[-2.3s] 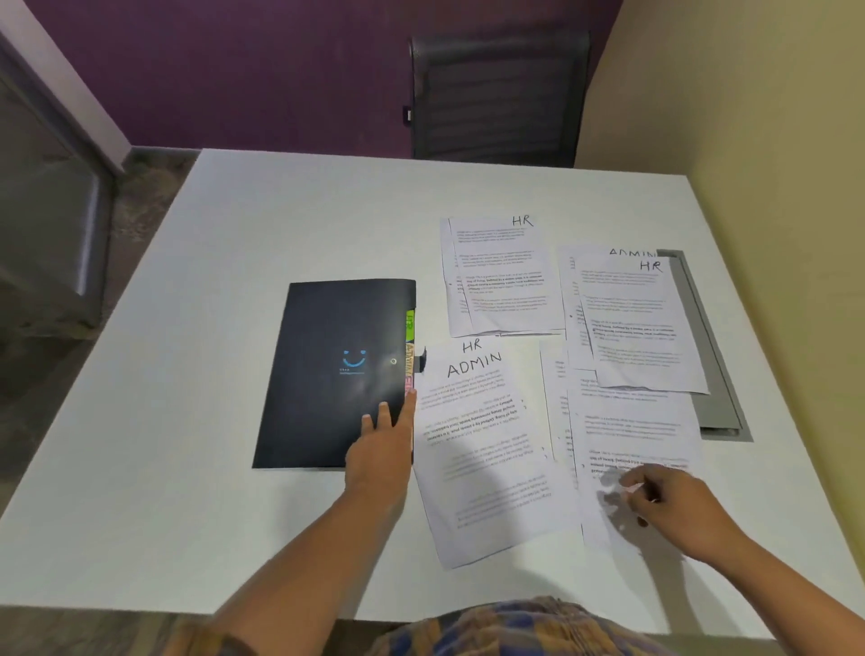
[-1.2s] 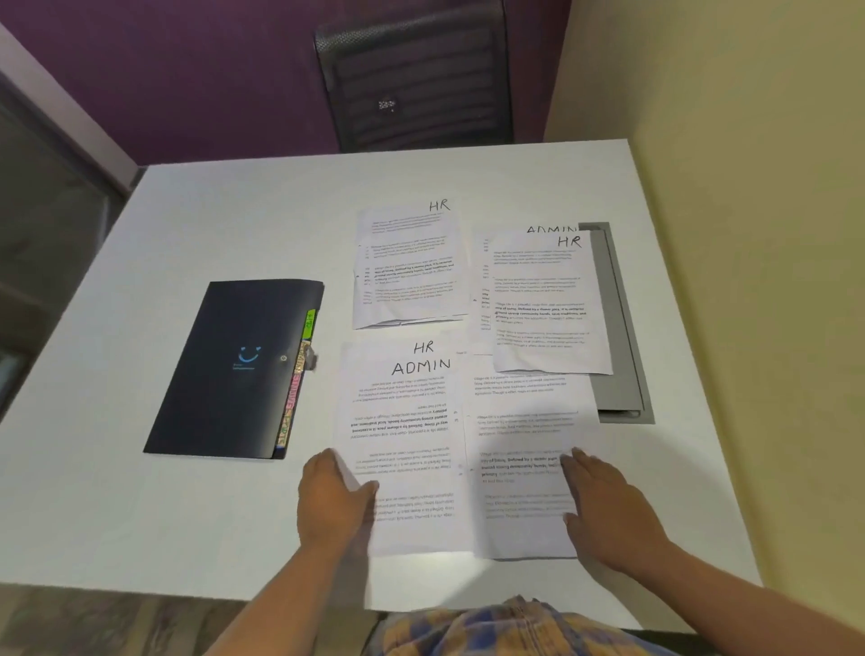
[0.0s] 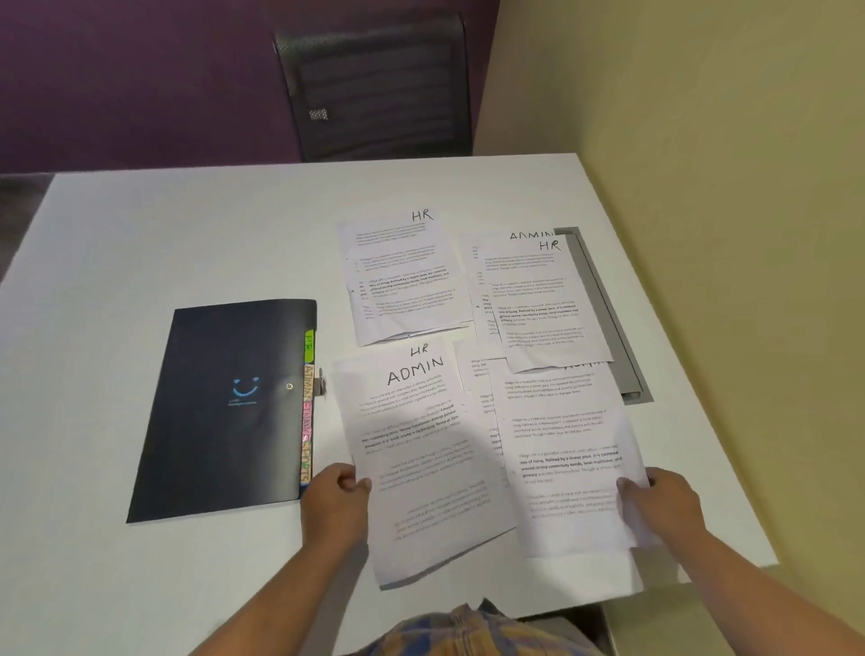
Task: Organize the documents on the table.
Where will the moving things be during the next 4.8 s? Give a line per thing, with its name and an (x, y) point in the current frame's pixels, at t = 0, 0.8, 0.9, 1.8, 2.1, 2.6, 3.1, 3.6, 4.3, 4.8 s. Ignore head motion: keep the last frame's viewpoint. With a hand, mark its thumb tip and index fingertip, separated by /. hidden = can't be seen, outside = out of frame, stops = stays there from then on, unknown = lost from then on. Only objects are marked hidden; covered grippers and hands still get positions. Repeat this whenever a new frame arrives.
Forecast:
printed sheet marked ADMIN: (422, 463) (397, 450) (432, 442) (535, 333) (547, 330) (523, 315) (505, 304) (491, 295) hidden hidden
printed sheet marked ADMIN in bold: (565, 453) (501, 470) (477, 455) (527, 366) (532, 358) (517, 361) (499, 341) (453, 324) (444, 347) (447, 353)
printed sheet marked ADMIN: (493, 277) (493, 277) (493, 277) (493, 277) (493, 277) (493, 277) (493, 277) (493, 277) (525, 288) (525, 283)
left hand: (365, 482)/(362, 486) (373, 459)/(379, 457) (380, 451)/(391, 451) (465, 406)/(454, 417) (472, 384)/(470, 371) (475, 357)/(477, 345) (446, 354)/(459, 361) (414, 348)/(424, 350) (411, 372)/(420, 386) (409, 376)/(414, 387)
right hand: (624, 484)/(624, 493) (547, 497)/(544, 488) (520, 479)/(518, 466) (566, 395)/(567, 377) (564, 374)/(568, 354) (564, 349)/(558, 346) (562, 308)/(557, 320) (561, 326)/(595, 322) (573, 307)/(573, 332) (552, 327)/(558, 326)

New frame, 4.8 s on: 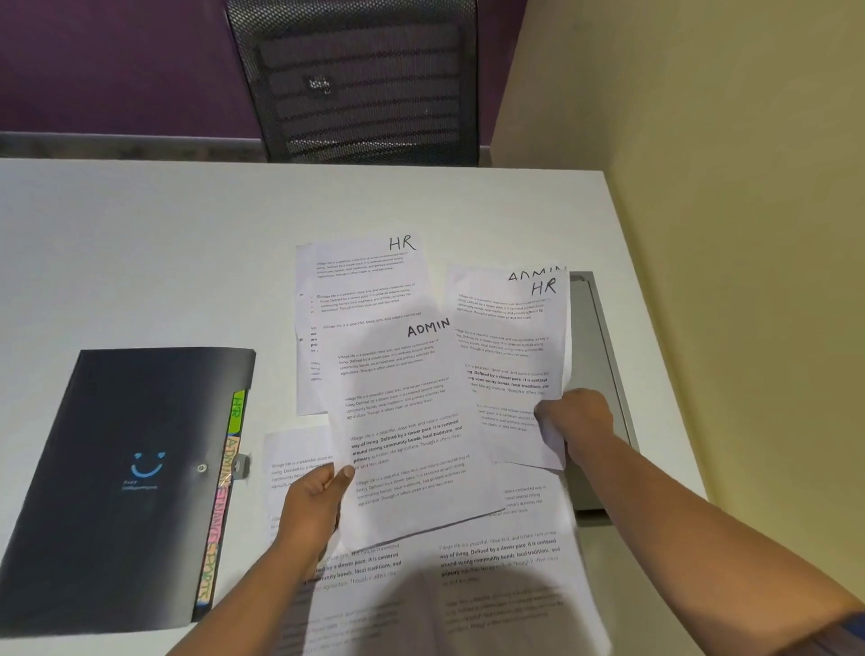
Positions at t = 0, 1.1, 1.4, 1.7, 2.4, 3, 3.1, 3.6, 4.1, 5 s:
printed sheet marked ADMIN in bold: (409, 430) (412, 433) (413, 434) (415, 436) (438, 323) hidden hidden hidden hidden hidden
printed sheet marked ADMIN: (520, 338) (590, 338) (649, 291) (601, 323) (473, 460) (525, 425) (506, 440) (481, 395) (496, 398) (506, 426)
printed sheet marked ADMIN: (307, 327) (307, 327) (307, 327) (307, 327) (307, 327) (307, 327) (307, 327) (307, 327) (307, 327) (305, 282)
left hand: (351, 469)/(354, 488) (352, 473)/(364, 470) (352, 472)/(363, 472) (355, 478)/(365, 471) (404, 485)/(410, 470) (449, 458)/(445, 429) (444, 463)/(440, 429) (424, 393)/(425, 397) (310, 353)/(282, 363) (282, 311)/(299, 306)
right hand: (542, 415)/(549, 415) (633, 363)/(619, 370) (737, 324)/(733, 312) (697, 380)/(686, 378) (538, 484)/(535, 462) (544, 452)/(562, 427) (544, 461)/(550, 433) (553, 435)/(544, 423) (548, 424)/(539, 415) (551, 443)/(544, 434)

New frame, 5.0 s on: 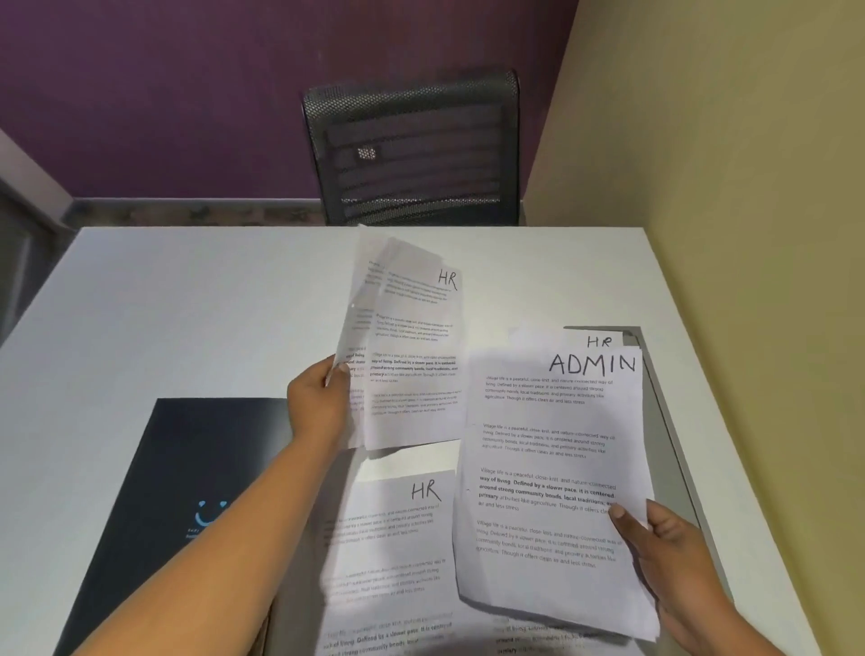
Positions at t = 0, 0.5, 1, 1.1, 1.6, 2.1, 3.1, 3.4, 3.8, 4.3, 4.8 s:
printed sheet marked ADMIN: hidden hidden hidden hidden hidden (529, 414) (538, 379) hidden hidden hidden hidden
printed sheet marked ADMIN in bold: hidden hidden hidden hidden hidden (526, 439) (537, 408) hidden hidden hidden hidden
printed sheet marked ADMIN: (554, 484) (544, 509) (640, 509) (589, 411) (528, 448) (527, 480) (537, 449) hidden hidden hidden hidden
printed sheet marked ADMIN: (362, 338) (304, 359) (513, 596) (530, 623) outside outside outside (686, 641) (573, 636) (562, 583) (519, 502)
left hand: (343, 367)/(358, 362) (221, 379)/(233, 366) (387, 615)/(404, 591) (409, 636)/(428, 621) (412, 645)/(417, 603) outside/(417, 647) outside/(467, 643) (487, 653)/outside (495, 622)/(505, 616) (494, 577)/(491, 562) (461, 565)/(454, 571)
right hand: (611, 509)/(602, 499) (606, 545)/(596, 541) (602, 580)/(593, 568) (592, 600)/(587, 591) (600, 637)/(584, 624) (616, 637)/(608, 628) (606, 653)/(612, 627) (651, 643)/(669, 606) (611, 641)/(622, 612) (598, 618)/(620, 590) (591, 579)/(582, 581)

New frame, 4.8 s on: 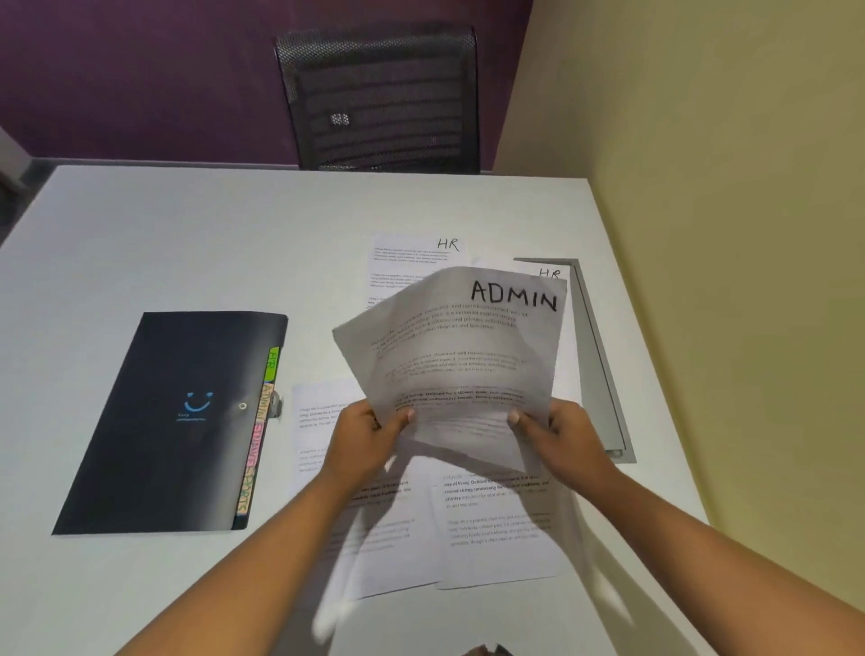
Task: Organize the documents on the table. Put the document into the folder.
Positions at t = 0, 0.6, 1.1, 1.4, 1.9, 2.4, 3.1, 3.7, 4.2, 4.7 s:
black expanding folder with smiley logo: (181, 417) (181, 417) (181, 417) (181, 417) (157, 417) (134, 416) (162, 424) (156, 415) (187, 418) (181, 433)
printed sheet marked ADMIN: (459, 363) (438, 408) (348, 432) (367, 450) (385, 452) (356, 428) (250, 392) (204, 418) (205, 412) (217, 439)
left hand: (412, 410)/(408, 417) (338, 480)/(349, 474) (247, 497)/(251, 515) (236, 491)/(184, 466) (183, 496)/(188, 464) (111, 489)/(107, 459) (155, 496)/(146, 453) (121, 481)/(135, 453) (151, 478)/(151, 436) (211, 490)/(198, 452)
right hand: (512, 412)/(507, 418) (483, 427)/(475, 440) (391, 461)/(386, 463) (411, 472)/(410, 470) (426, 476)/(426, 466) (394, 449)/(396, 439) (306, 401)/(291, 425) (270, 427)/(266, 464) (221, 446)/(234, 418) (308, 462)/(306, 464)

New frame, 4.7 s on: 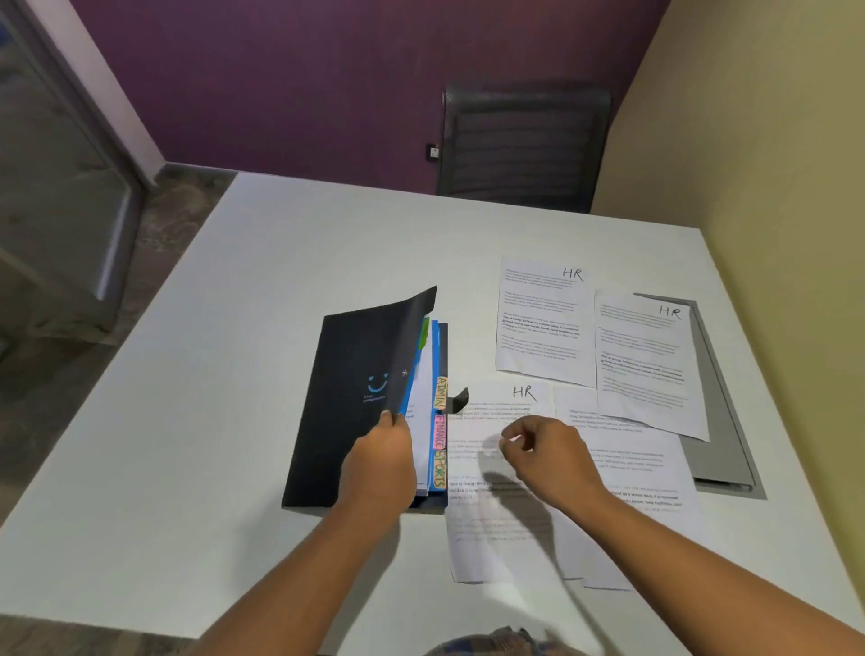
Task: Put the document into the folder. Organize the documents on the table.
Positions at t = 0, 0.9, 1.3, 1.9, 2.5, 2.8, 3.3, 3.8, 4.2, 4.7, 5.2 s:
black expanding folder with smiley logo: (370, 406) (348, 402) stops
printed sheet marked HR: (503, 480) (503, 480) (507, 481) (504, 467) (526, 499) (528, 461) (523, 417) (586, 319) (580, 262) (531, 252) hidden
printed sheet marked HR in bold: (629, 480) (629, 480) (629, 480) (647, 503) (692, 516) (707, 447) (611, 470) (624, 458) (585, 377) (531, 346) (507, 378)
printed sheet marked HR: (647, 363) (647, 363) (647, 363) (647, 363) (647, 363) (647, 363) (647, 363) (647, 363) (668, 358) (644, 356) (657, 344)
left hand: (416, 454)/(402, 421) (483, 485)/(445, 476) (477, 492)/(444, 485) (476, 482)/(472, 487) (480, 505)/(488, 499) (497, 471)/(507, 465) (541, 440)/(568, 467) (569, 456)/(575, 446) (547, 376)/(552, 371) (489, 346)/(496, 339) (469, 380)/(474, 383)
right hand: (504, 443)/(502, 444) (681, 531)/(677, 521) (688, 523)/(700, 514) (711, 538)/(712, 541) (764, 552)/(766, 550) (778, 495)/(782, 490) (660, 495)/(647, 490) (672, 489)/(665, 478) (675, 405)/(676, 407) (656, 387)/(680, 403) (687, 368)/(700, 372)

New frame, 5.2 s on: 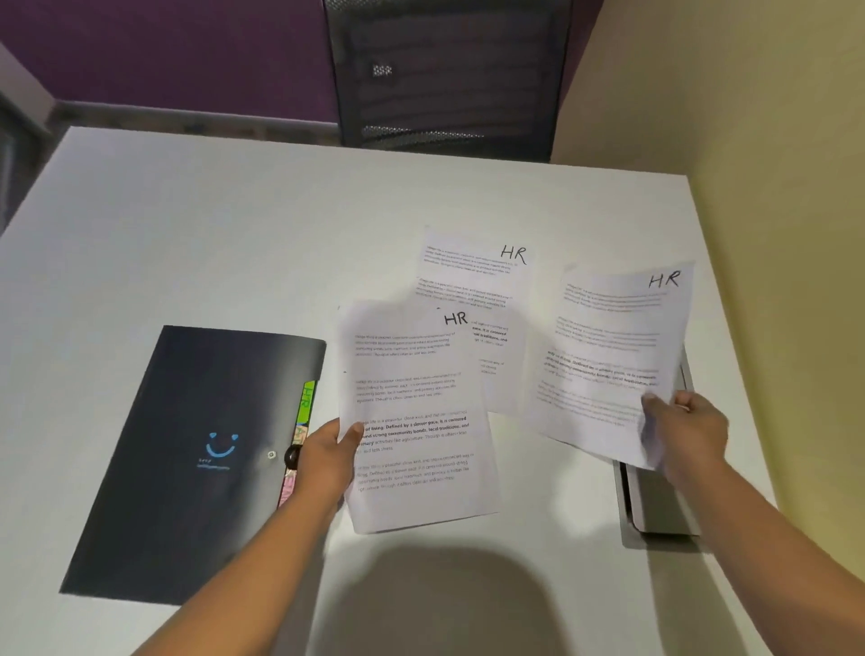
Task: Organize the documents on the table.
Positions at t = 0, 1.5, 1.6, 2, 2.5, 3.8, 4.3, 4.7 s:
printed sheet marked HR in bold: (415, 413) (360, 421) (364, 437) (381, 449) (344, 424) (507, 356) hidden hidden
printed sheet marked HR: (608, 363) (545, 377) (533, 440) (526, 519) (589, 534) (564, 593) (577, 611) (597, 557)
printed sheet marked HR: (470, 298) (494, 346) (484, 396) (494, 306) (434, 479) (538, 384) (592, 474) (609, 486)
left hand: (359, 425)/(368, 425) (302, 449)/(315, 440) (337, 465)/(351, 451) (392, 509)/(407, 491) (373, 531)/(388, 505) (464, 570)/(463, 515) (512, 550)/(506, 514) (518, 526)/(521, 499)
right hand: (645, 395)/(660, 403) (569, 437)/(565, 418) (562, 491)/(554, 463) (563, 569)/(556, 543) (630, 599)/(609, 551) (606, 577)/(604, 551) (633, 562)/(658, 537) (644, 556)/(677, 540)

